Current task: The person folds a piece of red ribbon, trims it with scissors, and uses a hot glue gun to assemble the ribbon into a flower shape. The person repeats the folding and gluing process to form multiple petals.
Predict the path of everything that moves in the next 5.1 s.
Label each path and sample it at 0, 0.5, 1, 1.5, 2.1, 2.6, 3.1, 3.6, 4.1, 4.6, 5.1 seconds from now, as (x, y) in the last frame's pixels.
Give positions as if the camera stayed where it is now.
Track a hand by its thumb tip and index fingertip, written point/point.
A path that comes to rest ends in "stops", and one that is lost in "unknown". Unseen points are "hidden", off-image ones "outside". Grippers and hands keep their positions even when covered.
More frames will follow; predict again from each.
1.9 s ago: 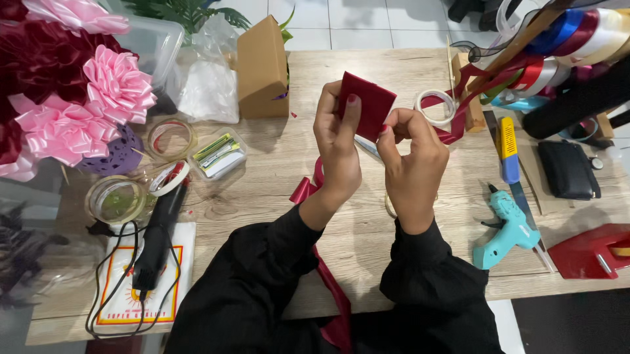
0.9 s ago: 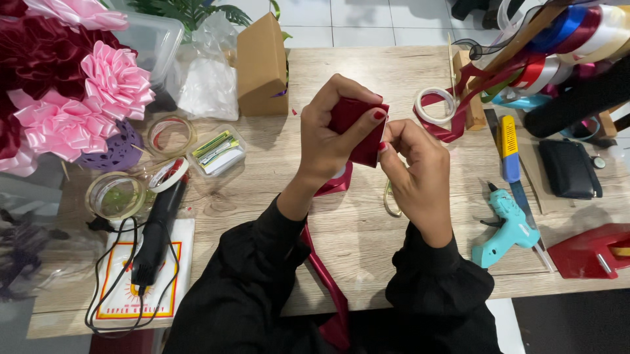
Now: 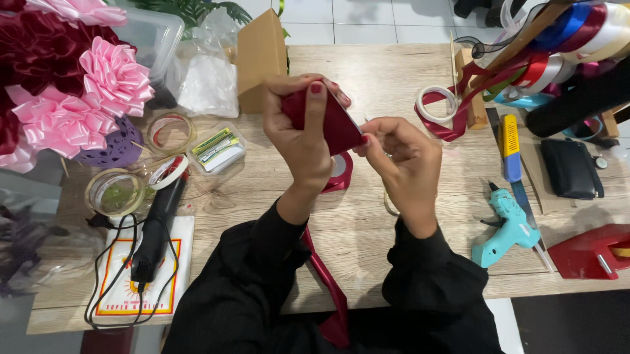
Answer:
folded red satin ribbon: (329, 120) (316, 127) (320, 134) (324, 135) (351, 144) (357, 149) (355, 151) (354, 143) (384, 142) (381, 153) (388, 164)
small white card: (345, 111) (328, 117) (330, 125) (334, 127) (384, 143) (388, 148) (385, 150) (381, 144) (398, 137) (391, 151) (400, 165)
left hand: (317, 83)/(310, 89) (286, 88)/(286, 83) (295, 94)/(296, 93) (299, 97)/(299, 99) (381, 126)/(381, 118) (385, 130)/(389, 123) (383, 132)/(384, 129) (381, 120)/(384, 115) (388, 171)/(402, 85) (401, 170)/(397, 115) (417, 175)/(413, 123)
right hand: (364, 135)/(363, 131) (348, 144)/(354, 147) (352, 148)/(359, 155) (351, 157)/(360, 170) (382, 147)/(386, 144) (388, 148)/(391, 149) (384, 149)/(387, 153) (371, 154)/(384, 143) (388, 145)/(400, 140) (393, 171)/(400, 109) (399, 176)/(398, 109)

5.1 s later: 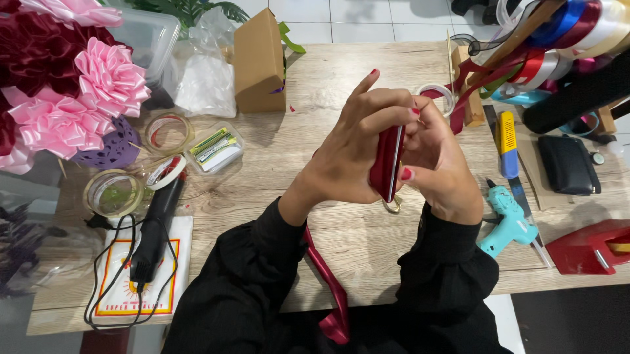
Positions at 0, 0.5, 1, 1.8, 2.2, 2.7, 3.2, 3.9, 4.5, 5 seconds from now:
folded red satin ribbon: (386, 160) (392, 163) (399, 170) (386, 159) (387, 166) (386, 166) (378, 146) (391, 125) (375, 120) (366, 118)
small white card: (398, 161) (402, 163) (410, 168) (394, 159) (394, 164) (396, 166) (387, 145) hidden hidden hidden
left hand: (414, 171)/(410, 119) (418, 181)/(411, 121) (421, 183)/(423, 129) (393, 143)/(412, 133) (390, 154)/(414, 137) (389, 151)/(407, 138) (376, 136)/(389, 123) (387, 133)/(393, 116) (381, 126)/(377, 111) (379, 125)/(376, 118)
right hand: (396, 172)/(395, 106) (392, 178)/(398, 115) (407, 179)/(401, 119) (387, 166)/(391, 111) (390, 177)/(399, 116) (394, 183)/(404, 119) (379, 151)/(413, 127) (401, 138)/(402, 141) (381, 137)/(384, 139) (379, 139)/(379, 140)

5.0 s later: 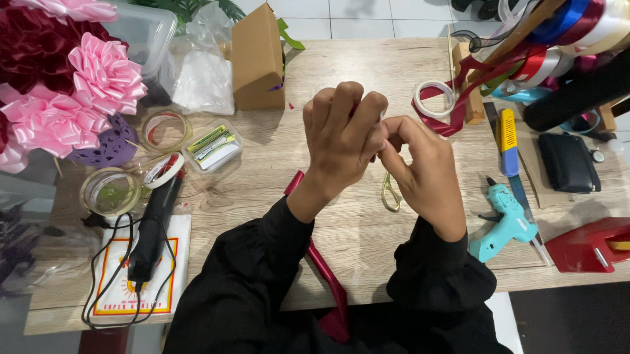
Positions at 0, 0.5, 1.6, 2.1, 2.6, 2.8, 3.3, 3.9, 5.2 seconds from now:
folded red satin ribbon: (366, 115) (356, 113) (420, 62) (398, 65) (360, 87) (351, 101) (329, 100) (319, 105) (334, 105)
small white card: hidden (373, 108) hidden hidden (381, 97) (361, 102) (341, 106) (335, 123) (352, 105)
left hand: (379, 122)/(375, 116) (358, 102)/(360, 75) (371, 84)/(371, 81) (354, 76)/(353, 80) (350, 79)/(330, 23) (333, 81)/(361, 70) (309, 86)/(326, 75) (309, 72)/(314, 78) (344, 115)/(331, 77)
right hand: (379, 137)/(378, 138) (383, 126)/(386, 130) (421, 102)/(426, 100) (396, 104)/(405, 104) (373, 122)/(379, 122) (361, 126)/(364, 129) (353, 137)/(355, 142) (345, 140)/(348, 145) (364, 135)/(371, 146)

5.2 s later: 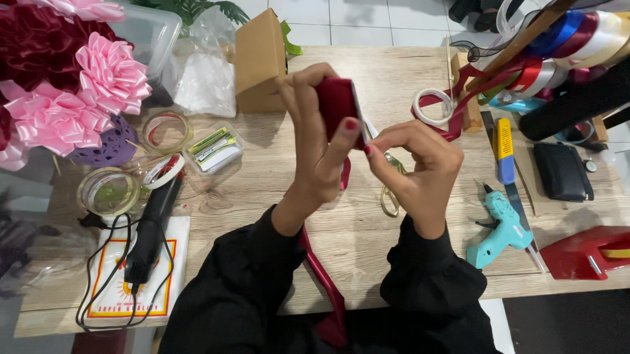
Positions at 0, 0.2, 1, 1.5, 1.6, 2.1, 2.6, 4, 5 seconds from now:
folded red satin ribbon: (341, 110) (347, 106) (366, 110) (359, 106) (357, 104) (362, 109) (380, 122) (363, 127) (357, 125)
small white card: (358, 111) (365, 102) (387, 110) (381, 106) (379, 105) (389, 109) (418, 124) hidden (380, 124)
left hand: (352, 120)/(338, 83) (376, 132)/(349, 76) (382, 139)/(374, 78) (374, 133)/(359, 76) (373, 131)/(358, 76) (377, 133)/(368, 85) (386, 151)/(405, 98) (357, 113)/(364, 123) (356, 106)/(360, 119)
right hand: (368, 140)/(375, 152) (377, 141)/(380, 146) (389, 137)/(391, 149) (380, 133)/(388, 141) (378, 130)/(389, 139) (386, 125)/(385, 122) (408, 116)/(408, 119) (381, 123)/(375, 129) (388, 124)/(387, 123)

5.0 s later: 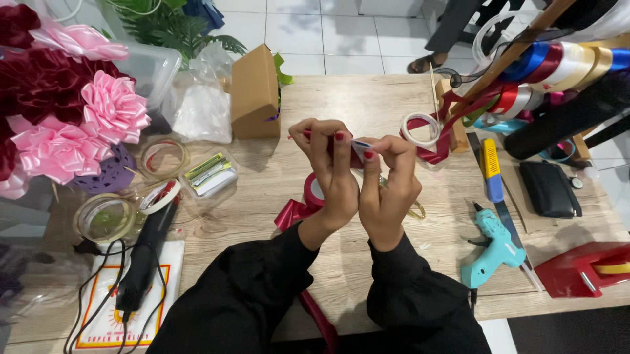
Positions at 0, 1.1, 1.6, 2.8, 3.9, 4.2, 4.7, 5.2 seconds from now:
folded red satin ribbon: (345, 149) (331, 140) (349, 152) (386, 162) (374, 162) (375, 162) (380, 168) (374, 173)
small white card: (360, 148) (368, 196) (364, 228) stops
left hand: (343, 132)/(348, 143) (307, 103)/(320, 117) (312, 110)/(341, 123) (389, 148)/(396, 144) (374, 148)/(376, 148) (377, 148)/(377, 149) (385, 154)/(383, 155) (339, 145)/(383, 161)
right hand: (373, 148)/(372, 147) (365, 184)/(364, 176) (354, 197)/(372, 162) (390, 186)/(398, 188) (399, 189)/(405, 180) (397, 187)/(401, 181) (381, 195)/(413, 170) (374, 190)/(386, 197)

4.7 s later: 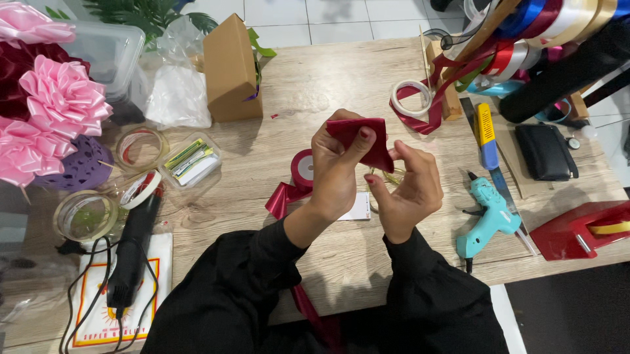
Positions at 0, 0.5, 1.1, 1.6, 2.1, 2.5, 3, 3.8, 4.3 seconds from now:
folded red satin ribbon: (365, 143) (358, 149) (393, 163) (400, 156) (370, 146) (363, 141) (342, 130) (332, 124) (336, 125)
gold-handled scissors: (382, 175) (382, 175) (382, 175) (382, 175) (382, 175) (382, 175) (382, 175) (356, 162) (364, 164)
left hand: (368, 127)/(367, 128) (317, 122)/(367, 135) (404, 140)/(390, 151) (378, 141)/(390, 129) (350, 106)/(367, 140) (342, 105)/(358, 135) (330, 89)/(336, 124) (316, 84)/(322, 118) (319, 85)/(326, 118)
right hand: (367, 172)/(401, 143) (360, 167)/(374, 174) (396, 162)/(412, 140) (409, 155)/(422, 143) (375, 179)/(400, 132) (357, 178)/(380, 136) (389, 180)/(395, 160) (379, 184)/(387, 166) (378, 197)/(392, 171)

